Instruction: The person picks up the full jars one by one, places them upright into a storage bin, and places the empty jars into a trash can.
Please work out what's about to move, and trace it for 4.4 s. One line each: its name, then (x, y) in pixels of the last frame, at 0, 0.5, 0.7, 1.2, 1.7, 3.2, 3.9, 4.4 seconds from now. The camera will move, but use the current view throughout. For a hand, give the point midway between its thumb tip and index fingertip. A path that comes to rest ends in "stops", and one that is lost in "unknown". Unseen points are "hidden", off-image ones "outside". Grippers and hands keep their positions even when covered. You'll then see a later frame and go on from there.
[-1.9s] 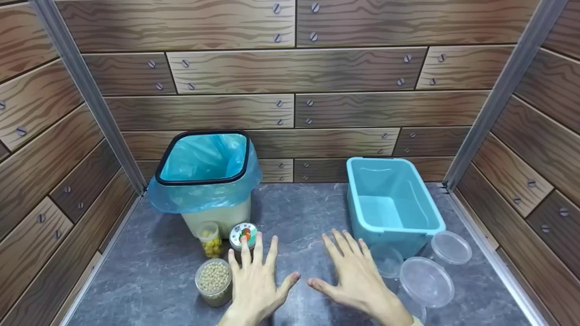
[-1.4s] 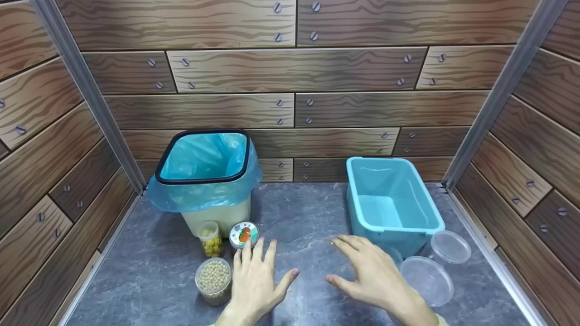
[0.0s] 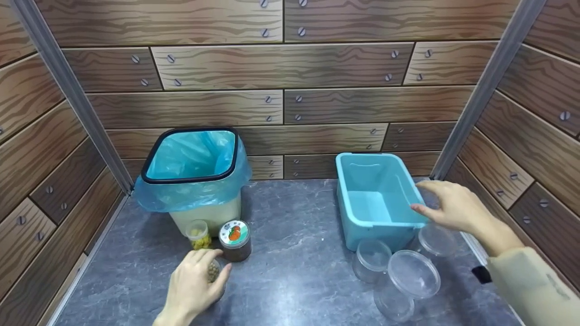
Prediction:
clear jar of beige beans: (209, 273) (209, 273) (209, 278) (207, 279) (223, 277) (316, 213) (362, 182) (375, 188)
left hand: (238, 261) (225, 268) (223, 274) (218, 273) (236, 271) (327, 209) (371, 178) (383, 184)

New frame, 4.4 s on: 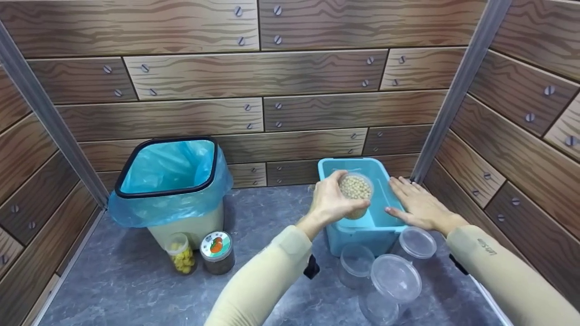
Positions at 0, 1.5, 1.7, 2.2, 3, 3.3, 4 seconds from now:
clear jar of beige beans: (354, 194) (368, 210) (371, 213) (377, 216) (368, 222) stops
left hand: (363, 189) (374, 206) (377, 209) (382, 214) (380, 204) (375, 207) (338, 215)

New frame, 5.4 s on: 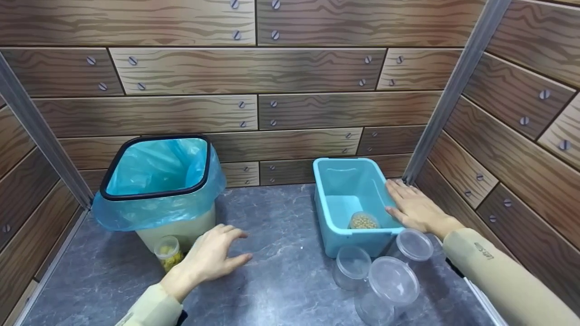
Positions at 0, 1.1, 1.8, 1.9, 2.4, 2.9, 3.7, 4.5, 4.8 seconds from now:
slim clear jar of yellow pieces: (169, 254) (169, 254) (171, 257) (171, 257) (178, 260) (190, 253) (242, 232) (299, 197) (319, 192)
left hand: (260, 248) (192, 245) (184, 249) (184, 250) (190, 249) (206, 240) (257, 224) (313, 190) (331, 185)

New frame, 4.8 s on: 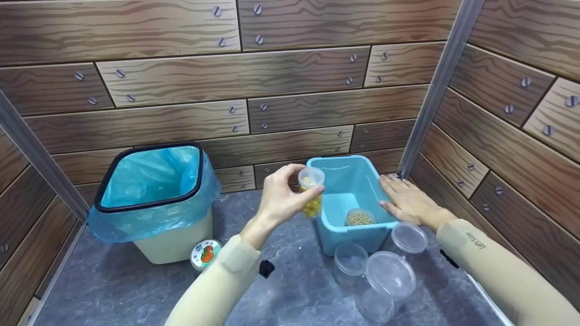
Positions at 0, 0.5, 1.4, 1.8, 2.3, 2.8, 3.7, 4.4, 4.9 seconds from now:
slim clear jar of yellow pieces: (311, 191) (338, 191) (342, 207) (339, 209) (341, 209) (344, 213) (344, 218) (340, 222) (340, 222)
left hand: (323, 184) (350, 183) (354, 200) (352, 203) (355, 205) (355, 212) (354, 215) (351, 214) (328, 223)

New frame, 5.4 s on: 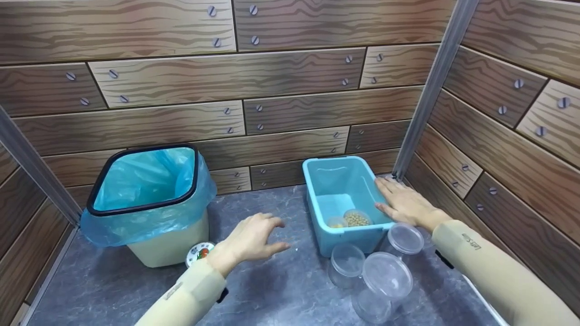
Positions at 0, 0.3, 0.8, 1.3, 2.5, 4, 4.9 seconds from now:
dark jar with fruit-print lid: (199, 255) (199, 255) (199, 255) (199, 255) (216, 260) (255, 231) (286, 184)
left hand: (296, 237) (278, 242) (248, 253) (228, 253) (230, 256) (268, 224) (297, 178)

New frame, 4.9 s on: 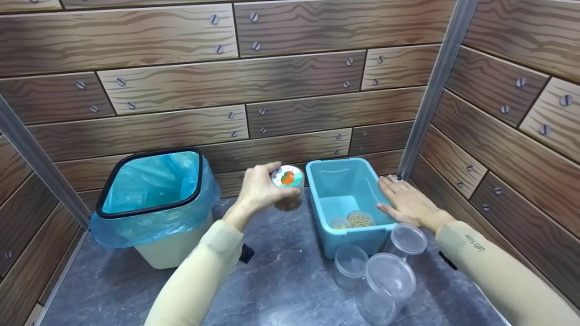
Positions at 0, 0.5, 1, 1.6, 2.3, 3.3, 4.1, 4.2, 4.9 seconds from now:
dark jar with fruit-print lid: (287, 186) (315, 174) (332, 179) (341, 186) (341, 190) (330, 207) stops
left hand: (300, 180) (325, 168) (342, 172) (349, 179) (350, 183) (338, 176) (315, 198) (308, 201) (244, 203)

